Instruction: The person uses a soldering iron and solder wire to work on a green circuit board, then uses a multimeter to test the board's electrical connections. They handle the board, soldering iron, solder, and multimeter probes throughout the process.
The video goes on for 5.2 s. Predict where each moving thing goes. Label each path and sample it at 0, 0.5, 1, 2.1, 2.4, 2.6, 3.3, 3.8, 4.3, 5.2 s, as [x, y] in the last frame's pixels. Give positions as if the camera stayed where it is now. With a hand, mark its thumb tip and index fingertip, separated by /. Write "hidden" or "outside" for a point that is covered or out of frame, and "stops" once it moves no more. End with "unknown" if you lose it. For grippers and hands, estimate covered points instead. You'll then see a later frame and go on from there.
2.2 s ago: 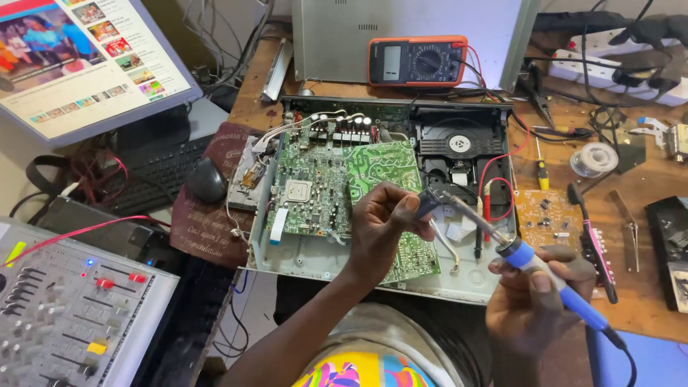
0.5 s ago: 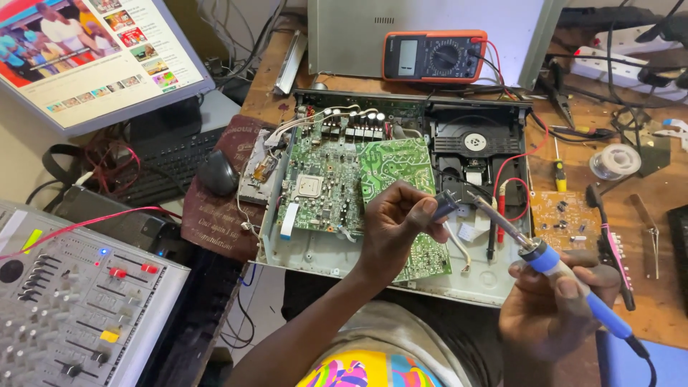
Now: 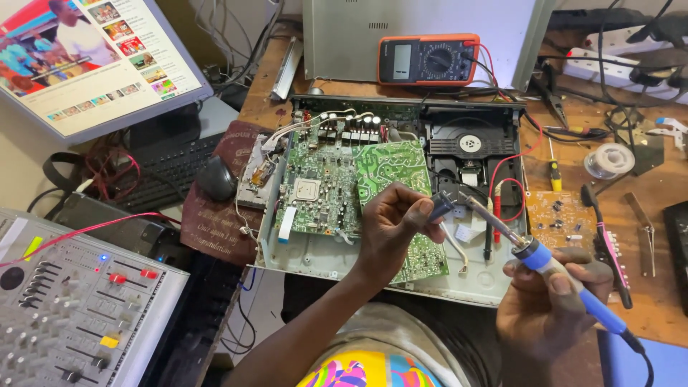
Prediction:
blue soldering iron: [548, 267] [552, 266] [545, 230] outside outside outside outside outside stops
black cylindrical capacitor: [439, 206] [436, 208] [323, 183] [655, 260] outside outside outside outside [645, 209] [620, 234]
dark soldering iron stand with tray: [677, 249] [677, 249] [677, 249] [677, 249] [677, 249] [677, 249] [677, 249] outside outside [637, 234]
left hand: [430, 206]/[426, 208] [427, 206]/[423, 209] [330, 196]/[322, 173] [668, 282]/[666, 239] outside outside outside outside [644, 229]/[655, 198] [625, 254]/[624, 234]
right hand: [557, 279]/[572, 270] [563, 280]/[576, 277] [548, 242]/[562, 230] outside outside outside outside outside outside [654, 285]/outside

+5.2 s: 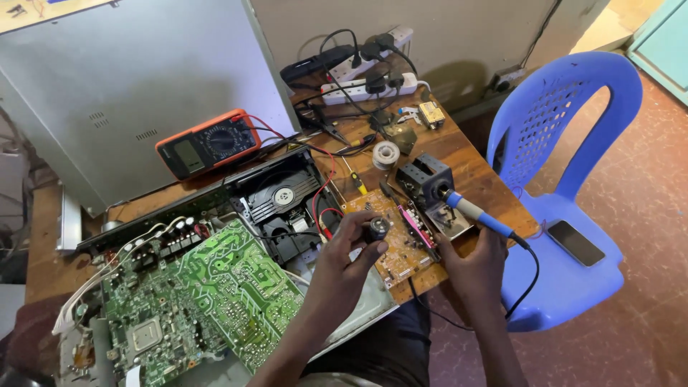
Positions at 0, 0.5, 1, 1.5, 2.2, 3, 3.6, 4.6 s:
black cylindrical capacitor: [376, 229] [270, 264] [198, 295] [193, 303] [134, 316] [156, 296] [161, 297] hidden
green circuit board with brown component side: [241, 295] [241, 295] [241, 295] [241, 295] [238, 295] [239, 286] [232, 286] [222, 286]
left hand: [385, 243]/[380, 226] [284, 275]/[276, 255] [193, 314]/[166, 285] [145, 326]/[131, 301] [143, 321]/[123, 307] [164, 305]/[148, 292] [172, 306]/[153, 286] [171, 309]/[143, 301]
right hand: [439, 236]/[474, 220] [320, 297]/[322, 265] [205, 311]/[205, 286] [183, 325]/[183, 291] [186, 339]/[210, 280] [183, 339]/[196, 275] [175, 340]/[186, 274] [174, 347]/[170, 290]

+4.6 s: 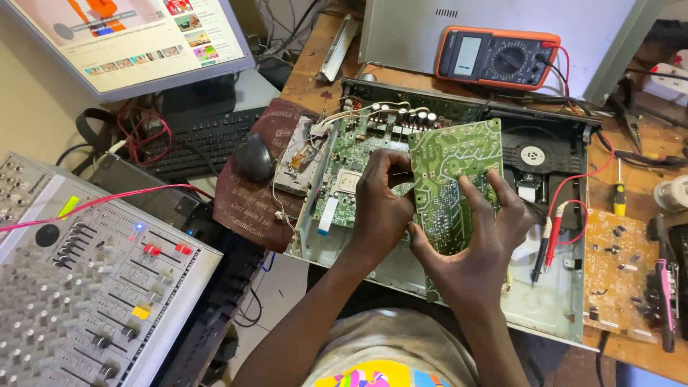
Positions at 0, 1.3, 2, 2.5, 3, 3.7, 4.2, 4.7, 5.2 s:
black cylindrical capacitor: hidden [475, 176] [488, 175] [489, 174] [483, 175] [468, 176] [469, 181] [477, 189] [478, 191]
green circuit board with brown component side: [458, 204] [507, 217] [513, 220] [514, 219] [513, 221] [507, 218] [506, 218] [512, 218] [513, 218]
left hand: [412, 191]/[409, 171] [464, 182]/[470, 157] [472, 165]/[485, 152] [483, 173]/[482, 151] [474, 172]/[482, 155] [446, 166]/[471, 153] [447, 168]/[474, 155] [453, 172]/[481, 160] [454, 175]/[478, 161]
right hand: [416, 226]/[459, 182] [533, 222]/[521, 248] [532, 231]/[522, 234] [508, 246]/[504, 238] [512, 255]/[510, 235] [515, 283]/[515, 244] [510, 259]/[514, 195] [511, 275]/[513, 192] [508, 272]/[514, 191]

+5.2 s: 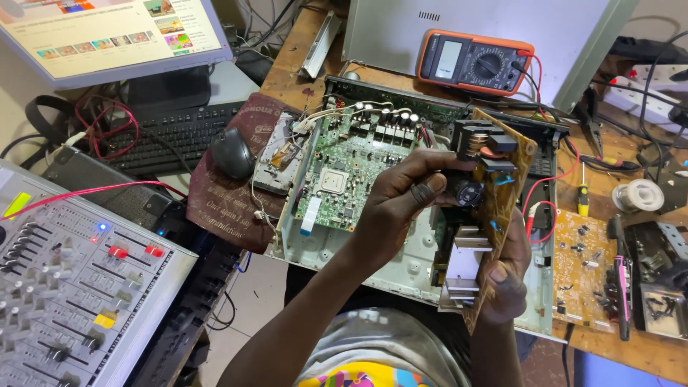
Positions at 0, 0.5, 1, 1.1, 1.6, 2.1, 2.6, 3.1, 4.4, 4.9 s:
black cylindrical capacitor: [464, 191] [482, 189] [487, 193] [487, 193] [479, 193] [453, 181] hidden hidden hidden hidden
green circuit board with brown component side: [495, 218] [503, 220] [502, 219] [500, 220] [488, 222] [457, 210] [474, 209] [457, 215] [454, 223] [466, 220]
left hand: [442, 176]/[464, 162] [463, 189]/[469, 169] [470, 195]/[477, 173] [474, 199]/[476, 176] [473, 201]/[471, 173] [438, 178]/[426, 169] [443, 186]/[432, 160] [431, 184]/[417, 164] [426, 176]/[414, 163] [437, 180]/[427, 160]
right hand: [490, 270]/[494, 192] [504, 266]/[502, 196] [510, 264]/[492, 199] [505, 266]/[493, 187] [489, 263]/[476, 189] [436, 249]/[472, 185] [421, 220]/[475, 183] [423, 227]/[460, 186] [431, 228]/[459, 188] [464, 219]/[477, 190]

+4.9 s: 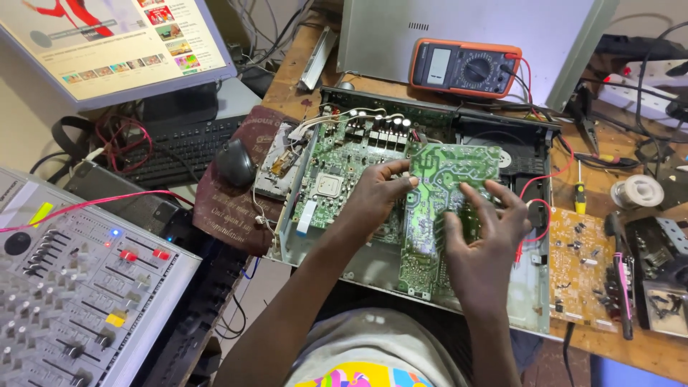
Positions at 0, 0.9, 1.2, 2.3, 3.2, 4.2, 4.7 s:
green circuit board with brown component side: [449, 217] [472, 223] [470, 222] [479, 246] stops
left hand: [419, 180]/[413, 162] [443, 185]/[442, 191] [439, 184]/[436, 193] [408, 254]/[407, 240] [413, 246]/[408, 204] [437, 244]/[437, 240] [433, 244]/[442, 235]
right hand: [446, 216]/[458, 188] [428, 234]/[492, 188] [419, 241]/[486, 189] [461, 295]/[439, 223] [454, 292]/[443, 215] [441, 263]/[444, 237] [448, 263]/[450, 238]

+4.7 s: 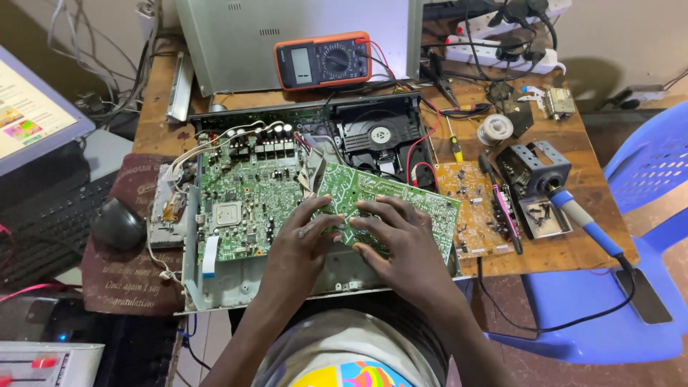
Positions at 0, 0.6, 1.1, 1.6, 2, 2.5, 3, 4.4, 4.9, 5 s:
blue soldering iron: [576, 213] [576, 213] [576, 213] [576, 213] [576, 213] [576, 213] [576, 213] [587, 214] [620, 233] [594, 228]
green circuit board with brown component side: [387, 215] [390, 214] [402, 214] stops
white spool of solder wire: [495, 129] [495, 129] [495, 129] [498, 130] [544, 138] [491, 126] [485, 144] [458, 184] [385, 182] [367, 185]
left hand: [337, 234]/[342, 223] [367, 226]/[369, 215] [497, 167]/[513, 145] [500, 136]/[514, 115] [557, 141]/[554, 110] [506, 132]/[512, 102] [529, 142]/[497, 128] [494, 196]/[474, 175] [419, 186]/[392, 172] [401, 186]/[372, 177]
right hand: [355, 247]/[349, 223] [393, 235]/[394, 207] [520, 214]/[527, 195] [551, 221]/[547, 207] [540, 172]/[565, 158] [562, 174]/[555, 171] [550, 172]/[541, 175] [618, 219]/[605, 209] [659, 246]/[647, 239] [641, 235]/[604, 225]

